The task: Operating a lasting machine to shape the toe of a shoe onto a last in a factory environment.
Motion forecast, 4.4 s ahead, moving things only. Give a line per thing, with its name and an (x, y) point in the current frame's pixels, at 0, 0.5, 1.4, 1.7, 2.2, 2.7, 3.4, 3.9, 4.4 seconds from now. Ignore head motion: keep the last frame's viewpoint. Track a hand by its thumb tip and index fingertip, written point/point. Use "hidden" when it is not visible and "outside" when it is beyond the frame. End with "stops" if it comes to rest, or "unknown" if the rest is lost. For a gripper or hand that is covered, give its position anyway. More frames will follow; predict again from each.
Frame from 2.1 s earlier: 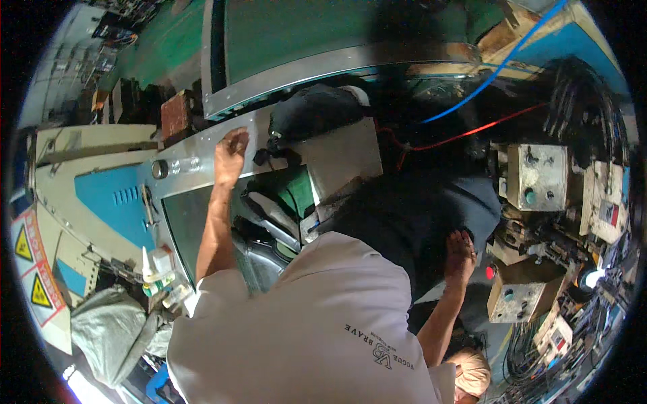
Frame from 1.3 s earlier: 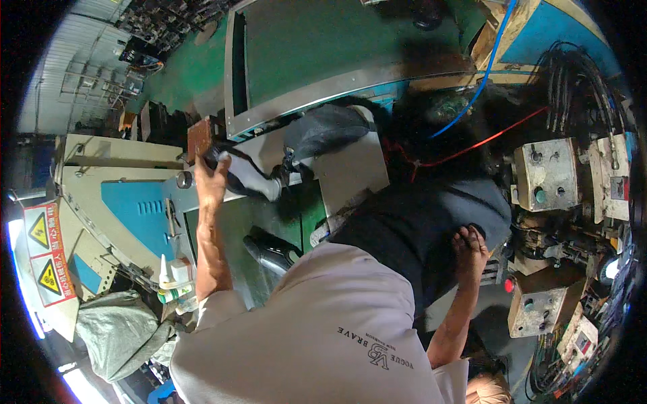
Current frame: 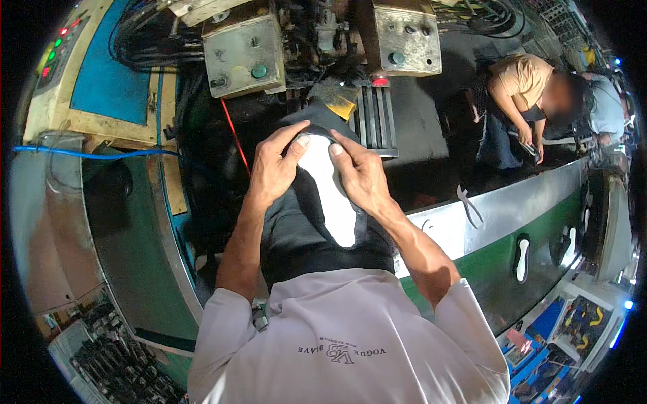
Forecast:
black shoe on last with white insole: (327, 188) (322, 191) (334, 186) (340, 187) (334, 172) (391, 136) outside outside outside
black shoe on last with white insole: outside outside outside outside outside outside (235, 81) (229, 161) (260, 121)
left hand: (307, 139)/(305, 122) (305, 145)/(311, 129) (309, 148)/(320, 129) (329, 144)/(324, 129) (316, 130)/(324, 123) (298, 10)/(291, 9) (210, 107)/(218, 76) (213, 191)/(220, 150) (255, 165)/(231, 112)
right hand: (335, 148)/(334, 134) (309, 166)/(319, 131) (350, 150)/(339, 133) (339, 155)/(349, 137) (334, 236)/(325, 206) (372, 208)/(376, 177) (325, 26)/outside (318, 29)/outside (310, 17)/outside

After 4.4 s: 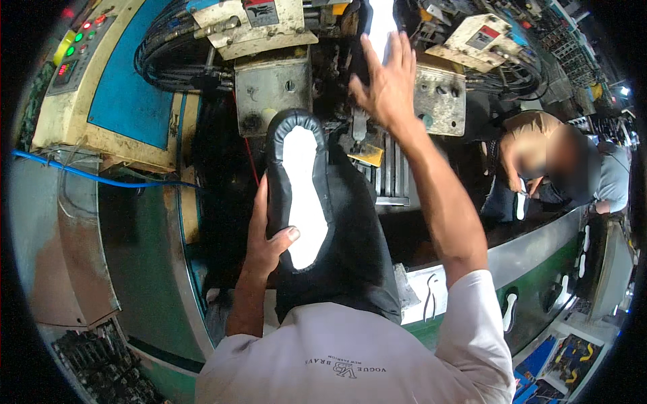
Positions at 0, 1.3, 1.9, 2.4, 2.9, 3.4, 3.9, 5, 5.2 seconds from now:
black shoe on last with white insole: (380, 28) (378, 3) stops
black shoe on last with white insole: (301, 190) (146, 233) (135, 194) stops
black shoe on last with white insole: hidden hidden (309, 373) (323, 360) (210, 397) (289, 221) (355, 246) (354, 253) (352, 250)
left hand: (294, 234)/(269, 172) (166, 244)/(143, 237) (247, 359)/(239, 355) (299, 373)/(294, 376) (223, 389)/(194, 389) (289, 269)/(269, 253) (348, 216)/(347, 192) (343, 210)/(346, 194) (343, 211)/(349, 195)
right hand: (355, 78)/(365, 36) (393, 221)/(390, 214) (344, 208)/(334, 202) (334, 204)/(326, 200) (289, 251)/(276, 253) (300, 252)/(297, 200) (369, 236)/(376, 216) (347, 230)/(360, 197) (379, 214)/(361, 198)

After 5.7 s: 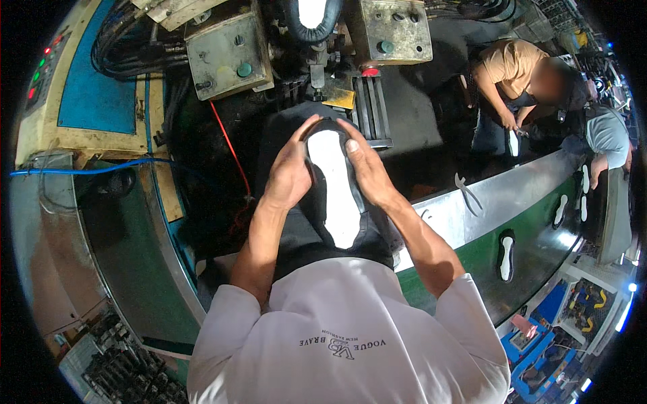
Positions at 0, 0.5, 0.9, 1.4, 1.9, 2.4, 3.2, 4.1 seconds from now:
black shoe on last with white insole: (311, 16) (311, 16) (311, 16) (311, 16) (311, 16) outside (246, 78) (274, 92)
black shoe on last with white insole: (334, 185) (335, 188) (337, 190) (331, 173) (332, 167) (395, 70) outside outside
left hand: (309, 141)/(320, 119) (315, 144)/(313, 126) (320, 150)/(315, 128) (316, 139)/(296, 129) (314, 113)/(315, 127) outside (261, 142)/(215, 91) (282, 128)/(250, 97)
right hand: (346, 143)/(338, 123) (343, 142)/(339, 127) (350, 160)/(352, 138) (340, 236)/(330, 202) (348, 233)/(330, 204) (386, 132)/(389, 86) (303, 37)/outside outside

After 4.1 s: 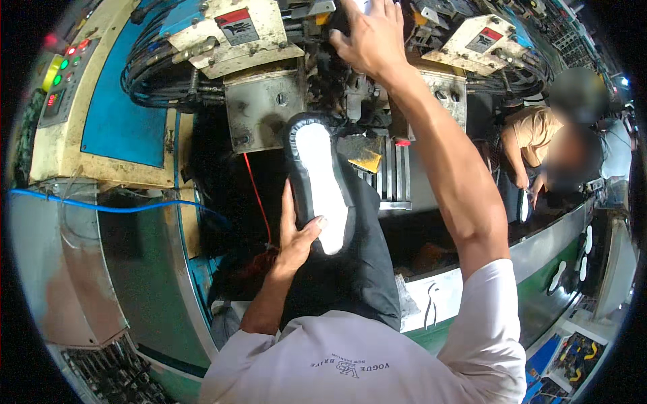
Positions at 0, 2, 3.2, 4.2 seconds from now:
black shoe on last with white insole: (319, 184) (350, 240) (346, 233) (351, 240)
metal lasting pliers: (431, 303) (360, 269) (326, 244) (322, 256)
left hand: (323, 220)/(292, 176) (318, 243)/(305, 217) (323, 253)/(301, 211) (324, 262)/(305, 224)
right hand: (334, 34)/outside (363, 274)/(366, 279) (349, 258)/(350, 252) (332, 267)/(347, 278)

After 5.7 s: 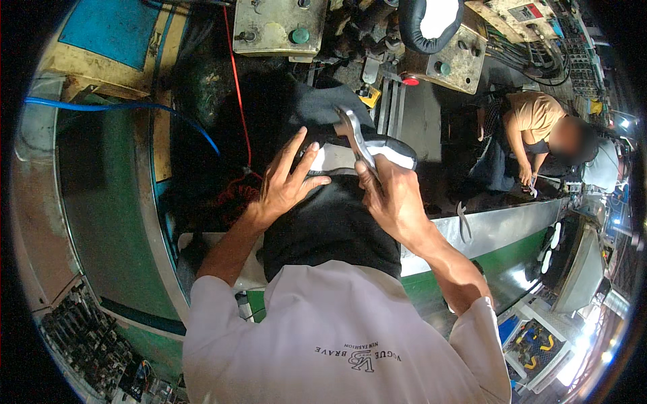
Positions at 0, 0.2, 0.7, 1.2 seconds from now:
metal lasting pliers: (357, 141) (337, 157) (337, 166) (345, 168)
left hand: (324, 183)/(316, 144) (322, 182)/(315, 148) (320, 182)/(303, 140) (322, 180)/(304, 133)
right hand: (359, 173)/(368, 181) (350, 180)/(360, 181) (345, 187)/(356, 187) (352, 187)/(364, 196)

